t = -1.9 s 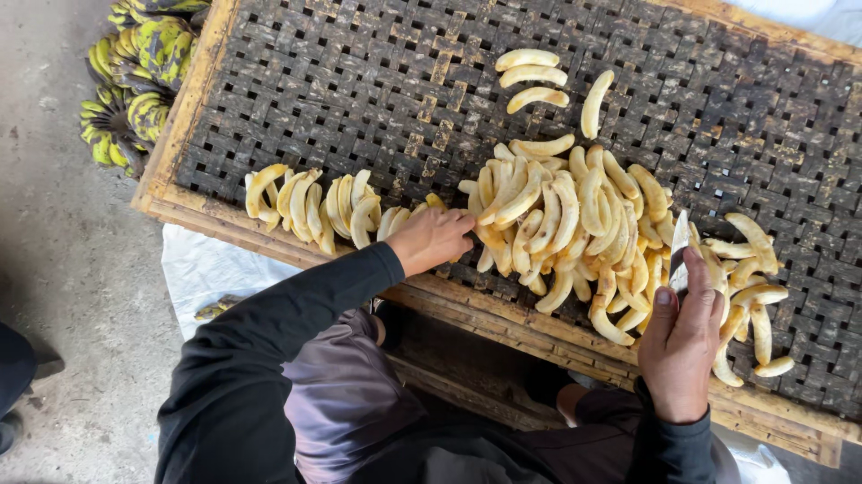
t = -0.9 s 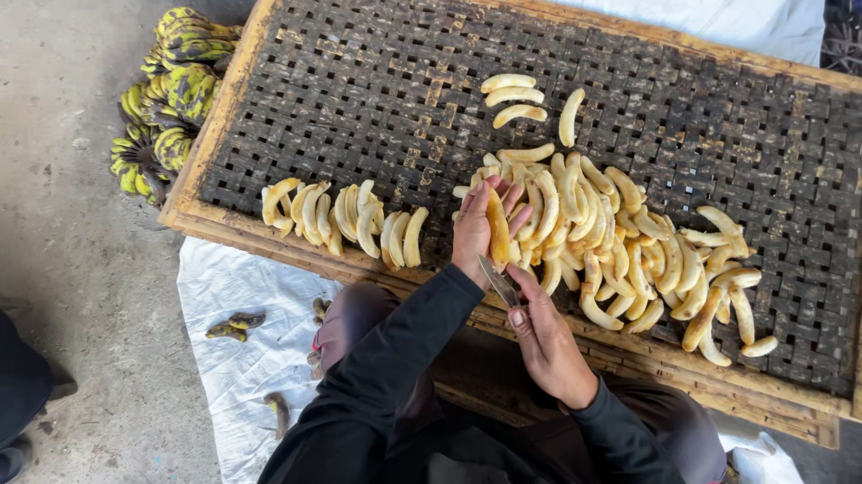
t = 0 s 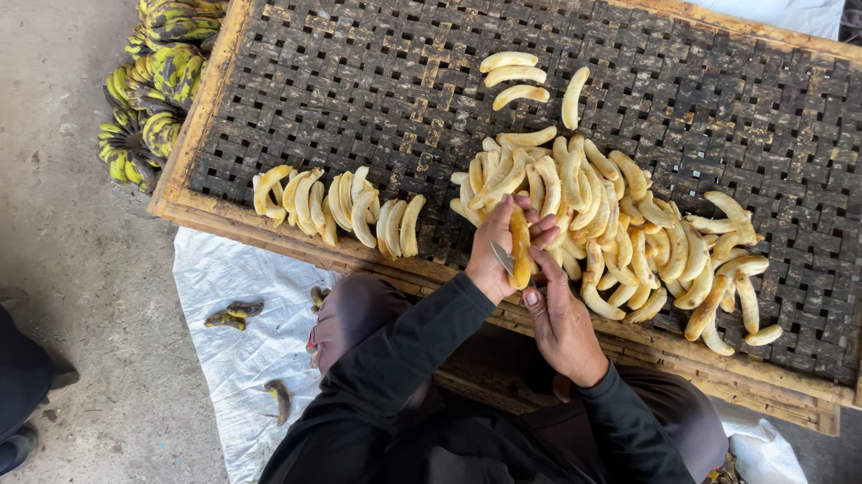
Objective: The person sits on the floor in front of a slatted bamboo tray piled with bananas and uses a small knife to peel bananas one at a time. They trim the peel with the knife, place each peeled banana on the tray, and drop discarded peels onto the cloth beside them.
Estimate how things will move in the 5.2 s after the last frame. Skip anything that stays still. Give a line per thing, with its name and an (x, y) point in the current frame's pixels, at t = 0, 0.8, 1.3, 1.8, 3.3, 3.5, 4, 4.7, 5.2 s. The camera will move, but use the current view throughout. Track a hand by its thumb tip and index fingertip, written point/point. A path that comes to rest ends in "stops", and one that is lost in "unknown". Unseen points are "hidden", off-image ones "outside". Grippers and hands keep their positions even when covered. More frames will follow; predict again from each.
small knife: (506, 261) (524, 250) (522, 236) (572, 236) (611, 219) (604, 219) (545, 274) (511, 275) (497, 252)
dark golden peeled banana: (520, 247) (535, 282) (532, 282) (513, 292) (462, 120) stops
pale peeled banana: hidden hidden hidden hidden hidden hidden (504, 205) (505, 231) (507, 249)
left hand: (504, 197)/(523, 208) (536, 226)/(556, 238) (532, 234)/(552, 240) (507, 242)/(532, 249) (510, 227)/(536, 206) (518, 213)/(538, 197) (475, 159)/(489, 157) (475, 184)/(496, 184) (481, 194)/(499, 201)
right hand: (527, 292)/(535, 251) (548, 282)/(564, 251) (548, 276)/(559, 246) (583, 279)/(579, 240) (609, 255)/(627, 221) (603, 256)/(619, 222) (551, 270)/(541, 237) (520, 297)/(518, 256) (518, 288)/(521, 252)

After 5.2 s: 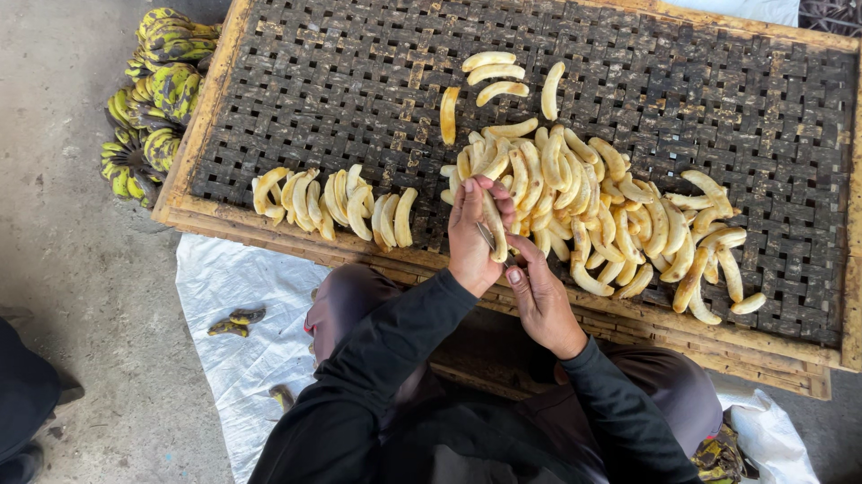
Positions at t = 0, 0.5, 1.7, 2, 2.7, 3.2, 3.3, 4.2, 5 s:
small knife: (488, 237) (499, 229) (558, 207) (557, 209) (502, 260) (476, 271) (474, 270) (470, 254) (479, 242)
pale peeled banana: (494, 227) (510, 255) (419, 214) stops
pale peeled banana: hidden hidden (493, 168) (493, 157) (467, 211) (455, 220) (454, 221) (482, 250) (494, 283)
left hand: (468, 183)/(487, 188) (507, 217)/(514, 224) (493, 186)/(487, 158) (498, 179)/(512, 138) (439, 178)/(463, 155) (423, 185)/(437, 172) (422, 187)/(436, 174) (452, 203)/(471, 203) (495, 238)/(504, 240)
right hand: (509, 270)/(510, 236) (520, 261)/(525, 232) (566, 245)/(572, 209) (561, 245)/(569, 209) (509, 283)/(499, 244) (489, 298)/(486, 254) (489, 299)/(486, 254) (497, 283)/(499, 248) (510, 271)/(514, 249)

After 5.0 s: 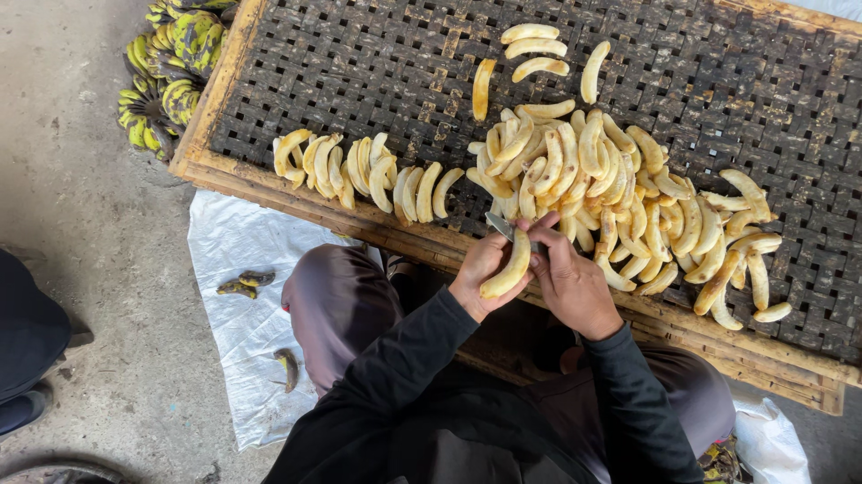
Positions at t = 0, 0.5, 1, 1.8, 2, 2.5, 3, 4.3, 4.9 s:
small knife: (501, 226) (550, 193) (585, 198) (541, 223) (509, 240) (503, 243) (502, 221) (539, 203) (542, 215)
pale peeled banana: (512, 269) (453, 237) hidden hidden hidden (455, 217) stops
pale peeled banana: hidden hidden hidden (481, 157) (505, 180) (501, 198) (519, 232) (426, 186) (435, 191)
left hand: (516, 224)/(526, 226) (467, 196)/(467, 188) (529, 139)/(527, 120) (467, 127)/(477, 109) (482, 135)/(506, 129) (471, 155)/(491, 152) (498, 181)/(517, 188) (464, 169)/(454, 158) (485, 151)/(478, 139)
right hand: (530, 258)/(536, 236) (569, 252)/(559, 208) (592, 240)/(598, 201) (543, 250)/(546, 212) (519, 266)/(513, 227) (516, 269)/(517, 230) (526, 258)/(533, 223) (561, 254)/(551, 207) (545, 246)/(550, 211)

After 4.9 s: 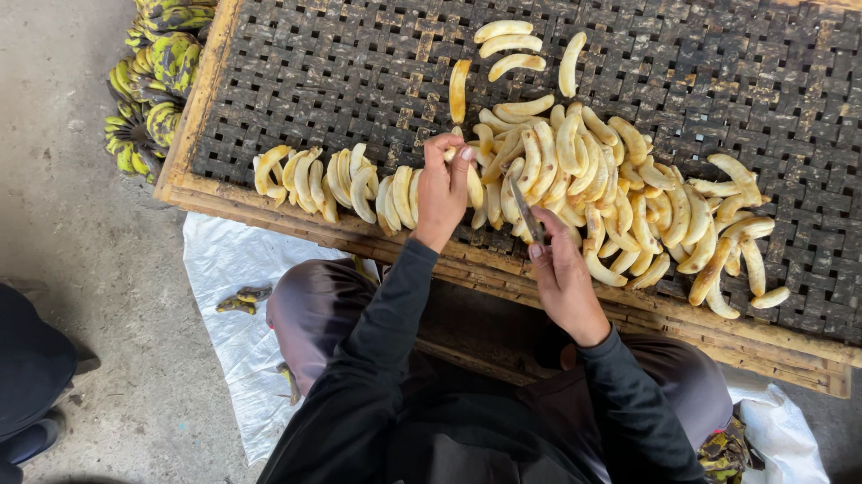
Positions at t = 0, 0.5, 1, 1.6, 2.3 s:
small knife: (527, 215) (485, 246) (482, 251) (480, 231) (506, 214)
pale peeled banana: (470, 176) (471, 204) (476, 213) (501, 257) (468, 253)
left hand: (467, 152)/(460, 141) (437, 168)/(458, 155) (443, 176)/(467, 170) (488, 204)/(505, 214) (455, 212)/(470, 208)
right hand: (531, 247)/(534, 210) (503, 276)/(497, 234) (500, 277)/(500, 238) (509, 264)/(517, 231) (529, 246)/(498, 209)

